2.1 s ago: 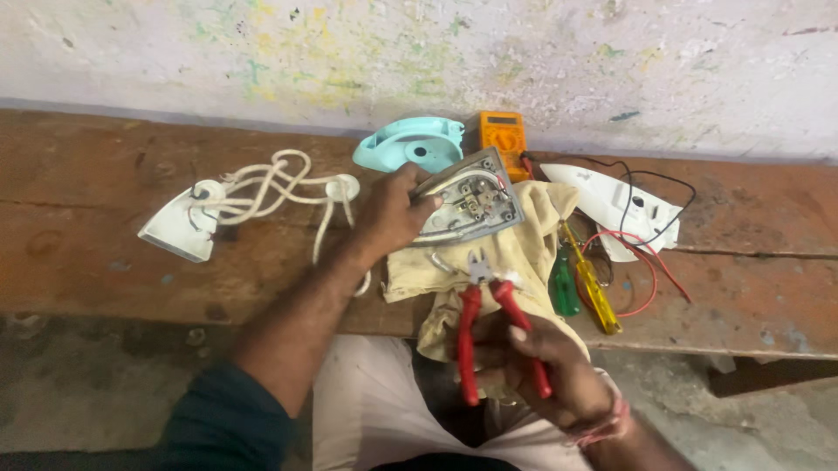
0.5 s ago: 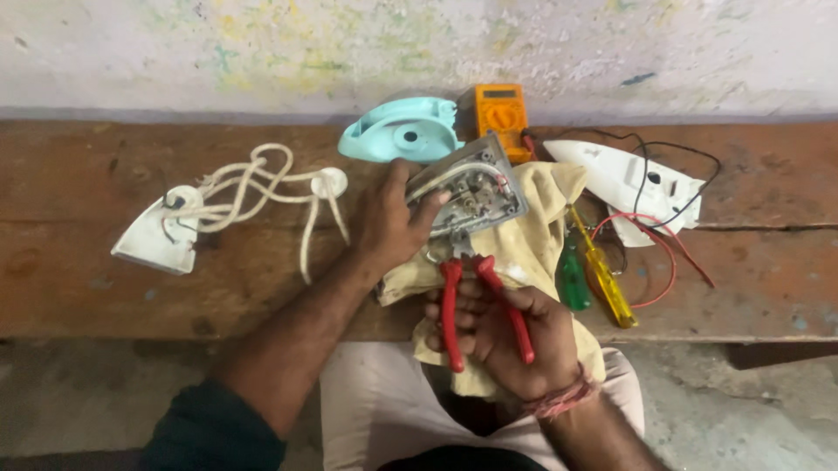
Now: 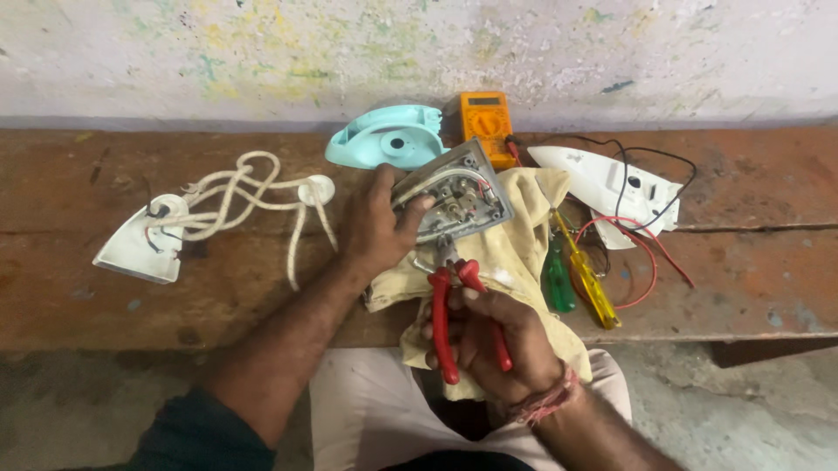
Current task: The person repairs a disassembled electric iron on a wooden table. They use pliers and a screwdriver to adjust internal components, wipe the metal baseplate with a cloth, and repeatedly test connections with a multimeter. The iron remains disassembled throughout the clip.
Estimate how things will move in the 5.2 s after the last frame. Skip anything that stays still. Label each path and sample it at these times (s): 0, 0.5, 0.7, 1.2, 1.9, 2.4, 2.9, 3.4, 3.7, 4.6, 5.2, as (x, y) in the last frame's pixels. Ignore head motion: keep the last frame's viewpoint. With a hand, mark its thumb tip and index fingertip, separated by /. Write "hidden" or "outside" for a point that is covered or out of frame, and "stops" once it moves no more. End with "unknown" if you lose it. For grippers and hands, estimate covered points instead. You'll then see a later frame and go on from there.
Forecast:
metal iron baseplate: (448, 198) (444, 187) (446, 194) (444, 196) (444, 199) (448, 198) (449, 199) (448, 197) (448, 198) (440, 215) (439, 189)
red-handled pliers: (462, 305) (459, 308) (460, 312) (454, 293) (513, 319) (475, 326) (477, 319) (468, 327) (470, 320) (471, 315) (448, 307)
left hand: (431, 199)/(403, 183) (422, 191)/(400, 181) (426, 192)/(404, 178) (425, 189)/(404, 182) (426, 195)/(402, 182) (429, 197)/(400, 184) (428, 199)/(402, 184) (423, 197)/(401, 186) (423, 199)/(401, 187) (420, 205)/(410, 185) (410, 186)/(398, 186)
right hand: (476, 293)/(437, 296) (460, 309)/(432, 297) (445, 311)/(432, 301) (443, 327)/(459, 296) (538, 342)/(499, 318) (499, 338)/(454, 310) (513, 315)/(449, 291) (508, 336)/(448, 300) (514, 320)/(447, 299) (518, 306)/(456, 300) (479, 313)/(433, 290)

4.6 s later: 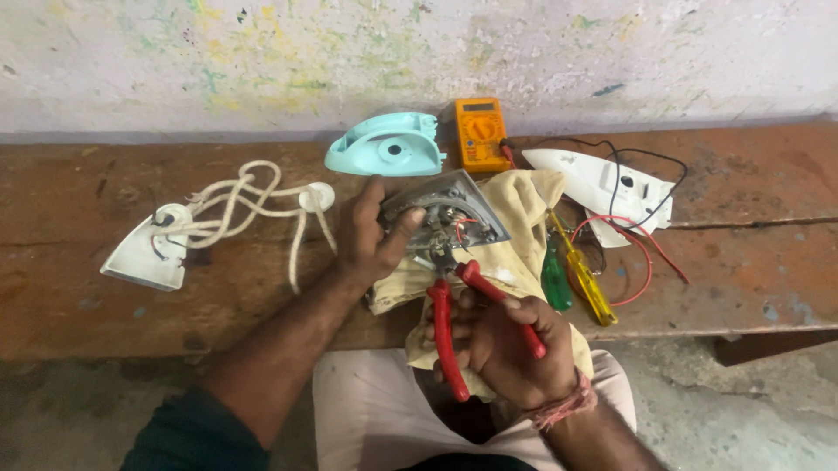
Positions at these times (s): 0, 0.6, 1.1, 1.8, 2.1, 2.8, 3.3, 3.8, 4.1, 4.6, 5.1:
metal iron baseplate: (440, 218) (438, 193) (447, 203) (452, 209) (451, 203) (450, 205) (442, 212) stops
red-handled pliers: (471, 314) (449, 307) (482, 305) (475, 306) (461, 306) (535, 314) (541, 276) (535, 274) (520, 232) (503, 237) (485, 234)
left hand: (421, 209)/(410, 190) (411, 190)/(399, 192) (423, 200)/(407, 188) (441, 207)/(419, 190) (441, 200)/(418, 192) stops
right hand: (517, 305)/(457, 300) (480, 312)/(435, 291) (525, 303)/(459, 289) (508, 316)/(464, 294) (460, 325)/(434, 293) (551, 362)/(538, 308) (525, 325)/(549, 266) (545, 321)/(526, 283) (541, 260)/(500, 234) (521, 257)/(475, 225) (495, 256)/(498, 238)

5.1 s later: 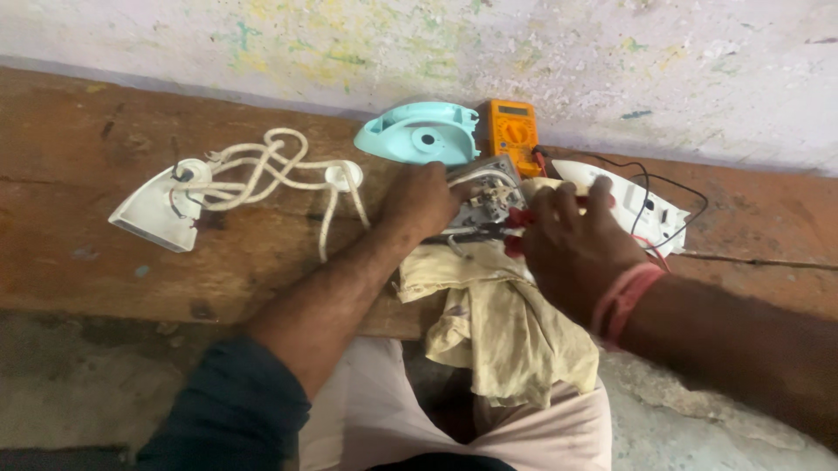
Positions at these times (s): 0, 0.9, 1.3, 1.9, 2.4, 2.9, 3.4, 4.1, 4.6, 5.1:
metal iron baseplate: (471, 201) (472, 200) (471, 200) (469, 208) (464, 209) (462, 211) (465, 227) (487, 225) (493, 221) (495, 222)
red-handled pliers: (526, 232) (529, 230) (593, 220) (561, 273) (730, 256) (714, 262) (725, 260) (727, 273) stops
yellow screwdriver: (603, 291) (603, 291) (603, 291) (603, 291) (603, 291) (603, 291) (603, 291) (617, 278) (592, 299) (581, 283)
left hand: (476, 190)/(444, 195) (468, 189)/(438, 188) (465, 188)/(436, 188) (453, 203)/(447, 183) (451, 192)/(444, 180) (460, 202)/(449, 178) (463, 216)/(467, 190) (500, 266)/(492, 184) (498, 259)/(480, 203) (498, 260)/(483, 200)
right hand: (536, 254)/(536, 237) (520, 248)/(562, 226) (586, 236)/(576, 219) (560, 315)/(556, 259) (708, 271)/(732, 269) (698, 282)/(721, 279) (722, 278)/(741, 280) (630, 315)/(638, 287) (626, 343)/(630, 318) (612, 325)/(608, 306)

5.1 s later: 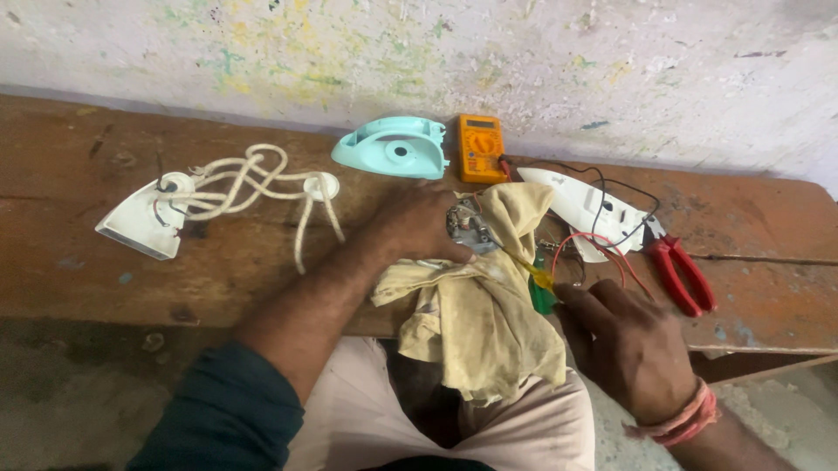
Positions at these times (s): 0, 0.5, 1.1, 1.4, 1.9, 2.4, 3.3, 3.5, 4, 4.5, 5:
metal iron baseplate: (461, 225) (458, 224) (459, 227) (459, 226) (463, 226) (435, 228) (426, 228) (425, 229) (422, 230) stops
red-handled pliers: (674, 266) (674, 266) (674, 266) (674, 266) (674, 266) (674, 266) (676, 253) (695, 261) (635, 438) (635, 445) (562, 373)
yellow screwdriver: (540, 277) (526, 284) (528, 284) (525, 281) (511, 265) (525, 286) (535, 297) stops
left hand: (465, 261)/(449, 206) (465, 259)/(447, 206) (464, 258)/(461, 199) (464, 260)/(459, 203) (478, 261)/(465, 195) (488, 254)/(493, 212) (490, 249)/(489, 229) stops
right hand: (564, 313)/(559, 295) (546, 328)/(530, 289) (536, 320)/(521, 277) (536, 319)/(518, 283) (505, 294)/(522, 288) (511, 300)/(523, 282) (655, 262)/(688, 231) (676, 273)/(711, 254) (566, 409)/(602, 375) (556, 410)/(577, 377) (550, 413)/(569, 388)

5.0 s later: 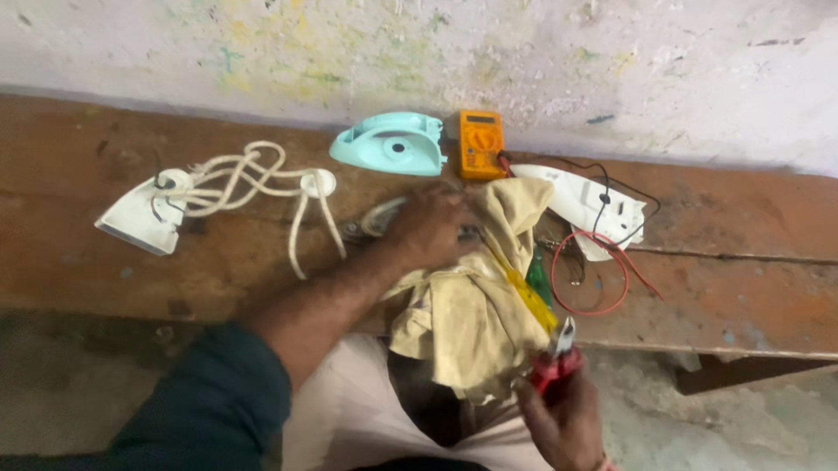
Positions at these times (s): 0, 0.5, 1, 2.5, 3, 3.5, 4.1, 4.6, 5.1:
red-handled pliers: (554, 370) (596, 408) (674, 279) (668, 295) stops
yellow screwdriver: (524, 288) (524, 288) (524, 288) (506, 241) (515, 245) (505, 212) (512, 256) (508, 246) (523, 210)
left hand: (479, 246)/(479, 226) (476, 241)/(474, 222) (472, 242)/(484, 187) (466, 240)/(447, 189) (464, 238)/(452, 183) stops
right hand: (542, 411)/(562, 385) (548, 410)/(585, 383) (657, 293)/(690, 277) (521, 266)/(507, 243) (524, 271)/(518, 256) (518, 206)/(486, 196) (524, 285)/(521, 265) (524, 282)/(513, 252) (538, 211)/(526, 209)

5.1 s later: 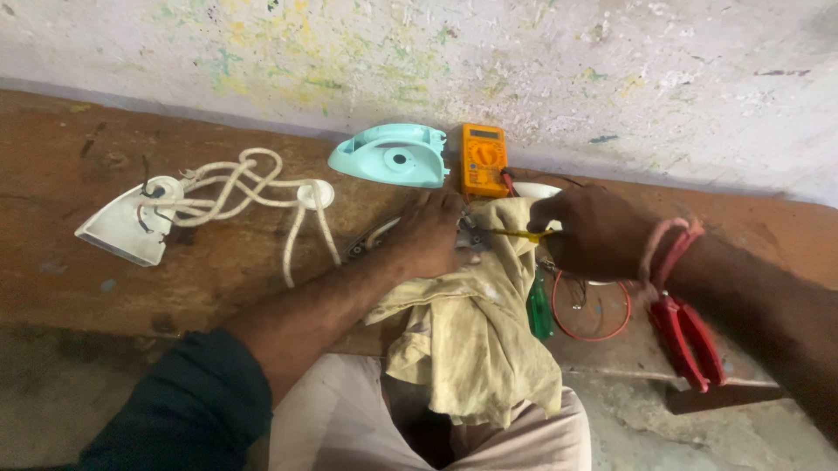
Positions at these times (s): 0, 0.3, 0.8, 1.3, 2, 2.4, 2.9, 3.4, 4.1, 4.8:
metal iron baseplate: (422, 238) (421, 239) (421, 236) (433, 235) (438, 238) (437, 235) (448, 233) (437, 230) (441, 235) (446, 233)
yellow screwdriver: (532, 235) (531, 228) (517, 270) (534, 282) (533, 283) (534, 275) (533, 283) (534, 263) (531, 280) (541, 301)
left hand: (474, 259)/(459, 201) (476, 258)/(460, 202) (475, 251)/(455, 192) (459, 187)/(440, 185) (462, 188)/(441, 186) (457, 185)/(437, 186) (462, 182)/(443, 181) (458, 177)/(439, 179) (456, 185)/(440, 184) (463, 183)/(445, 182)
right hand: (550, 240)/(537, 236) (548, 233)/(528, 223) (530, 305)/(523, 277) (540, 298)/(551, 289) (547, 298)/(552, 320) (546, 304)/(563, 298) (538, 295)/(546, 334) (544, 299)/(555, 294) (528, 301)/(534, 311) (550, 286)/(557, 333)

